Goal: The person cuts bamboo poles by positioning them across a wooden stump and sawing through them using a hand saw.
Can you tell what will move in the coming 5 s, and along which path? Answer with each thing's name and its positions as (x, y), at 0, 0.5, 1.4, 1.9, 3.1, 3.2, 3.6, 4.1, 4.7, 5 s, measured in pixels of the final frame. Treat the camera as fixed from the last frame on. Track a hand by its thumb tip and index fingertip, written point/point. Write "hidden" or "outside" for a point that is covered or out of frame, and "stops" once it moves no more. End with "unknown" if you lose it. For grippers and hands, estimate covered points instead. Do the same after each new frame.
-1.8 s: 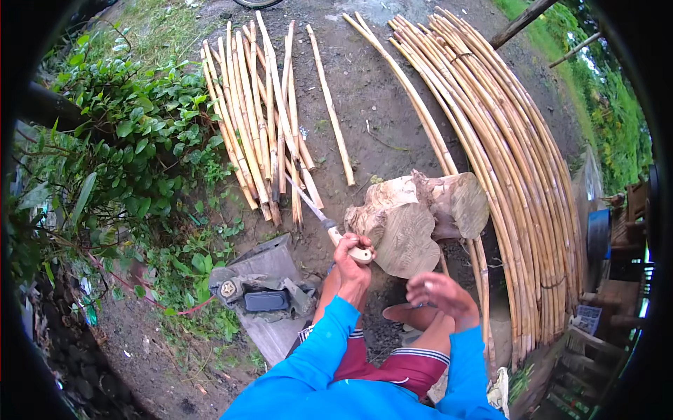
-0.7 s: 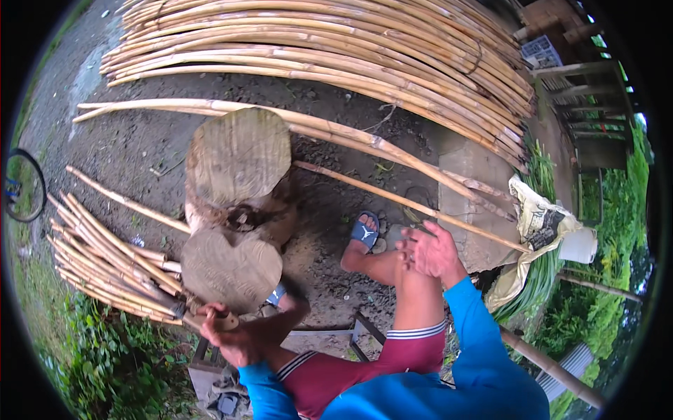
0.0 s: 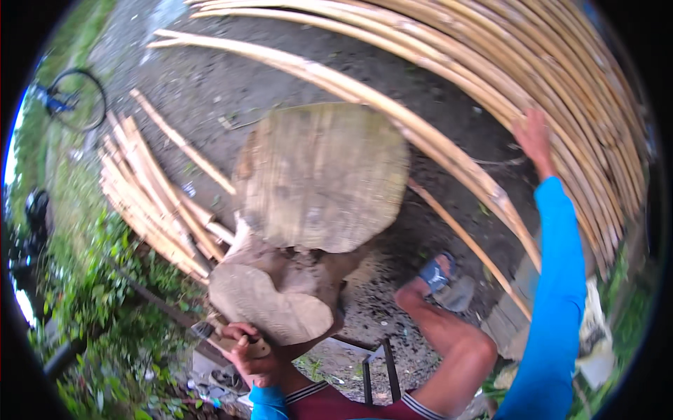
hand saw with wooden handle: (187, 320) (190, 328) (185, 300) (193, 293) (196, 315) (190, 312) (193, 310) (206, 307) (198, 302) (204, 306)
long bamboo pole: hidden (439, 77) (497, 294) (467, 292) (440, 284) stops
shorter thin bamboo stick: (470, 241) (470, 241) (470, 241) (470, 241) (470, 241) (519, 301) (486, 314) (483, 382) (505, 411) (511, 373)
left hand: (241, 341)/(243, 338) (245, 346)/(246, 343) (228, 329)/(243, 317) (239, 317)/(237, 309) (225, 332)/(238, 322) (218, 330)/(232, 326) (224, 321)/(233, 315) (248, 322)/(248, 315) (232, 315)/(247, 309) (239, 320)/(251, 313)
right hand: (515, 120)/(524, 111) (507, 124)/(510, 114) (513, 317)/(526, 311) (485, 311)/(496, 302) (480, 281)/(491, 272) (483, 270)/(492, 263) (455, 286)/(462, 284) (479, 385)/(485, 382) (490, 378)/(498, 379) (505, 345)/(510, 345)

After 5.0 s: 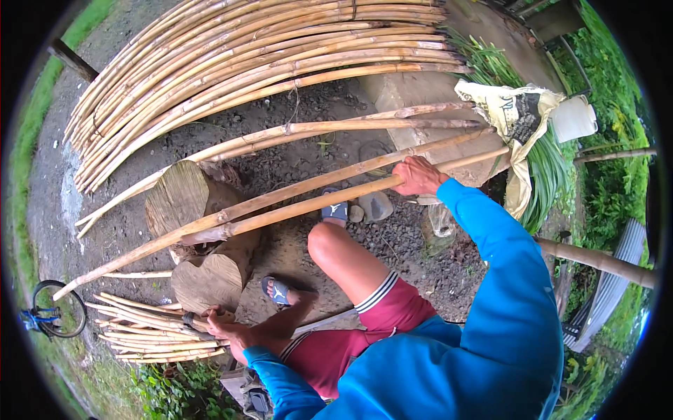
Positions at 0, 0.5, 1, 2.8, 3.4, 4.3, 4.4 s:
hand saw with wooden handle: (186, 317) (194, 306) (188, 304) (192, 294) (230, 282) (271, 274) (271, 271)
long bamboo pole: (282, 194) (282, 194) (282, 194) (282, 194) (218, 211) (249, 238) (249, 238)
shorter thin bamboo stick: (373, 186) (366, 177) (370, 164) (378, 173) (383, 177) stops
left hand: (209, 314)/(217, 308) (222, 301)/(221, 299) (220, 301)/(221, 300) (224, 295)/(225, 295) (260, 303)/(260, 304) (284, 300)/(286, 301) (284, 298)/(286, 299)
right hand: (393, 185)/(403, 182) (408, 168)/(409, 162) (397, 160)/(402, 157) (386, 179)/(392, 169) (225, 207)/(246, 206) (262, 237)/(279, 229) (261, 236)/(279, 228)

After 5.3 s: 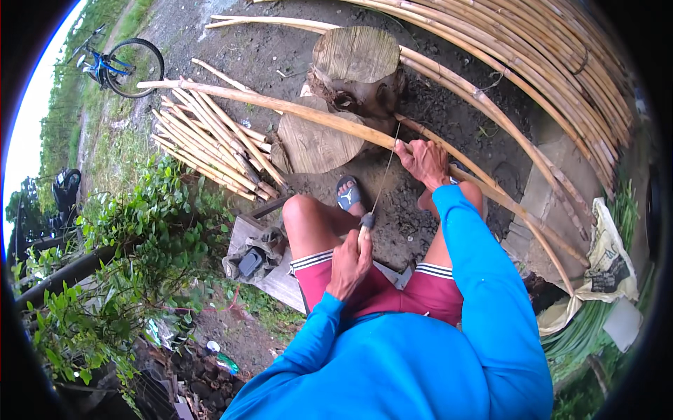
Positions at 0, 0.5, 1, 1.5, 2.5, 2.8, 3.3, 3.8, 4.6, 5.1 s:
hand saw with wooden handle: (373, 208) (376, 164) (384, 167) (393, 157) (389, 156) (374, 199) (386, 163) (380, 186) (378, 182) (378, 153)
left hand: (370, 230)/(363, 237) (374, 188)/(365, 180) (373, 207)/(374, 186) (386, 190)/(385, 172) (382, 189)/(381, 170) (375, 226)/(373, 205) (374, 208)/(372, 188) (375, 210)/(372, 193) (372, 209)/(370, 190) (376, 195)/(371, 177)
right hand: (396, 144)/(413, 154) (389, 146)/(405, 157) (394, 144)/(411, 157) (407, 155)/(416, 156) (416, 159)/(424, 155) (421, 159)/(428, 157) (414, 161)/(422, 158) stops

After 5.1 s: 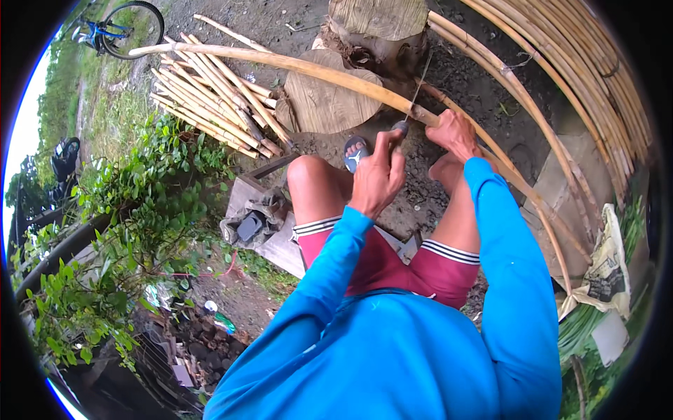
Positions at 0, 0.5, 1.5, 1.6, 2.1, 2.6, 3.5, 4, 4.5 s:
hand saw with wooden handle: (406, 118) (401, 155) (400, 156) (405, 124) (392, 172) (411, 132) (410, 119) (412, 125) (403, 134)
left hand: (398, 163)/(396, 143) (392, 182)/(392, 163) (387, 183)/(386, 163) (392, 166)/(390, 147) (385, 195)/(384, 175) (391, 171)/(389, 153) (394, 159)/(390, 155) (406, 158)/(396, 161) (395, 163)/(389, 179)

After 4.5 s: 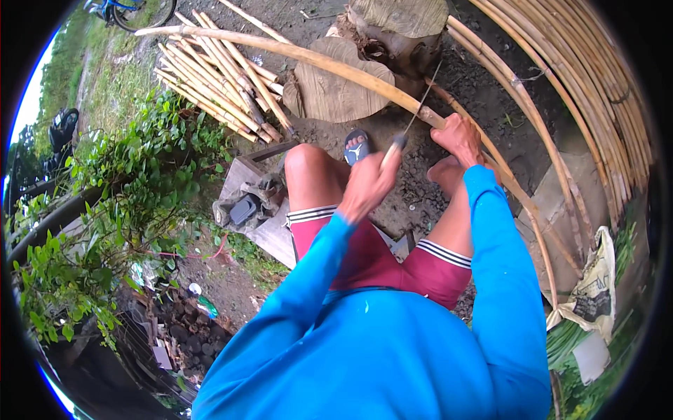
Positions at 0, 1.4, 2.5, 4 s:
hand saw with wooden handle: (407, 130) (395, 159) (405, 130) (403, 154)
left hand: (397, 158)/(388, 174) (391, 173)/(385, 190) (391, 159)/(387, 180) (395, 170)/(389, 185)

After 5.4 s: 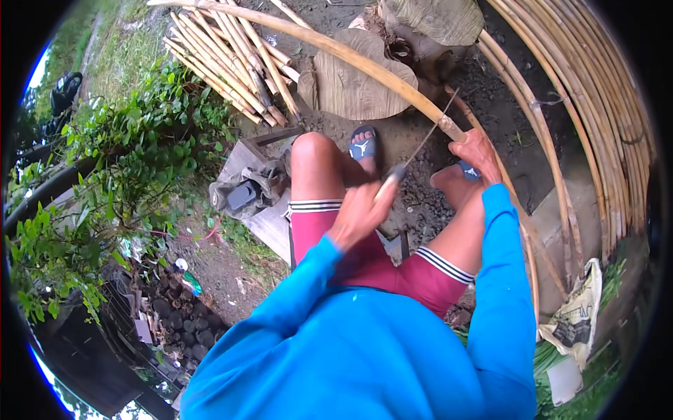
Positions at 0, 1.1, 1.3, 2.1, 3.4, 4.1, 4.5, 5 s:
hand saw with wooden handle: (407, 162) (421, 127) (430, 119) (418, 122) (395, 172) (390, 176) (396, 166) (413, 145)
long bamboo pole: (431, 111) (422, 109) (427, 104) (414, 105) (415, 114) stops
left hand: (390, 177)/(381, 194) (410, 151)/(398, 163) (418, 146)/(404, 157) (404, 143)/(399, 161) (387, 194)/(375, 204) (384, 189)/(375, 201) (389, 186)/(380, 200) (400, 165)/(390, 184)
right hand: (445, 142)/(452, 142) (438, 133)/(454, 129) (440, 130)/(451, 130) (434, 120)/(443, 132) (429, 120)/(440, 139) stops

